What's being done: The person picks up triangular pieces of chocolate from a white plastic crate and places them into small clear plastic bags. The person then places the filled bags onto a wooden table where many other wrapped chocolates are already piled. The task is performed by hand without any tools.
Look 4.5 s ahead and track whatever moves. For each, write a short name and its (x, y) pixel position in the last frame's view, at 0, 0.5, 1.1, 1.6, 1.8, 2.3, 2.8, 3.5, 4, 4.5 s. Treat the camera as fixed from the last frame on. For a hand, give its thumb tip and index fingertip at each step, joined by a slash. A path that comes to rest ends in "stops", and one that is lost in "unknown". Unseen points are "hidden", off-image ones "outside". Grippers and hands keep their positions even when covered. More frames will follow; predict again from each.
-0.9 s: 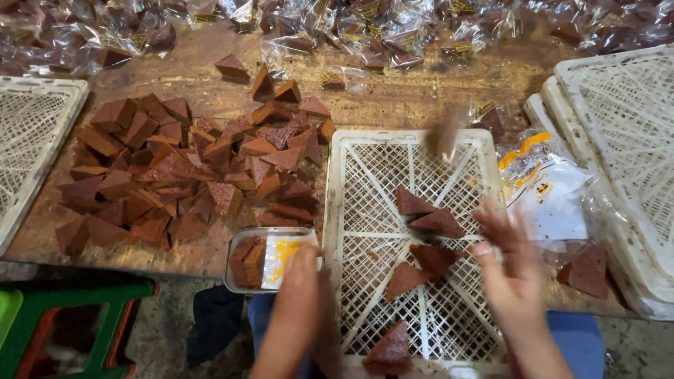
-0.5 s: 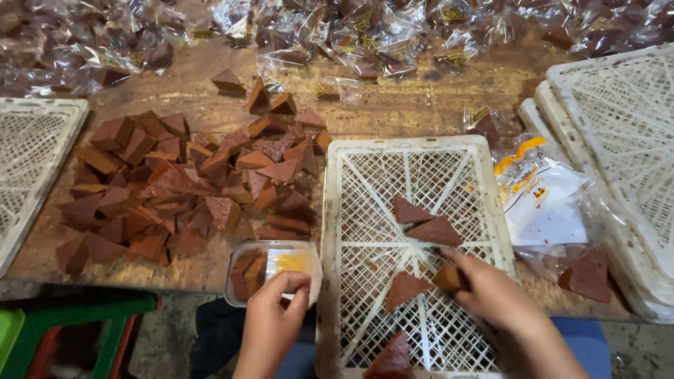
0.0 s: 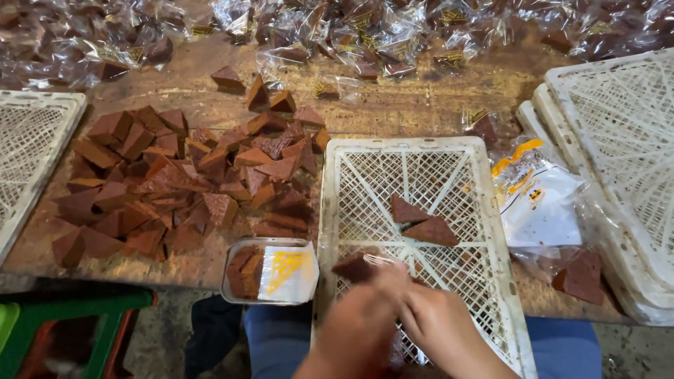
triangular chocolate piece: (400, 289) (400, 289) (367, 294) hidden hidden hidden hidden hidden hidden hidden
triangular chocolate piece: (432, 232) (432, 232) (432, 232) (432, 232) (430, 232) (377, 282) (459, 137) hidden hidden hidden
triangular chocolate piece: (405, 211) (405, 211) (405, 211) (405, 211) (405, 211) (405, 211) (405, 211) (356, 283) (436, 133) hidden
small clear plastic wrapper: hidden hidden (288, 273) (291, 268) (292, 267) (371, 285) (466, 142) hidden hidden hidden
small clear plastic wrapper: hidden hidden hidden hidden hidden (290, 271) (290, 266) (346, 284) (437, 135) hidden
left hand: (385, 304)/(397, 274) (314, 288)/(311, 294) (355, 307)/(366, 260) (306, 298)/(318, 274) (327, 290)/(318, 293) (351, 303)/(360, 258) (326, 287)/(335, 269) (323, 297)/(327, 257) (326, 288)/(335, 275) (310, 285)/(317, 278)
right hand: (394, 301)/(378, 278) (468, 239)/(467, 212) (394, 320)/(362, 285) (503, 233)/(556, 171) (430, 238)/(434, 209) (395, 304)/(378, 276) (463, 248)/(454, 209) (370, 294)/(348, 269) (453, 247)/(438, 211) (380, 378)/(377, 346)

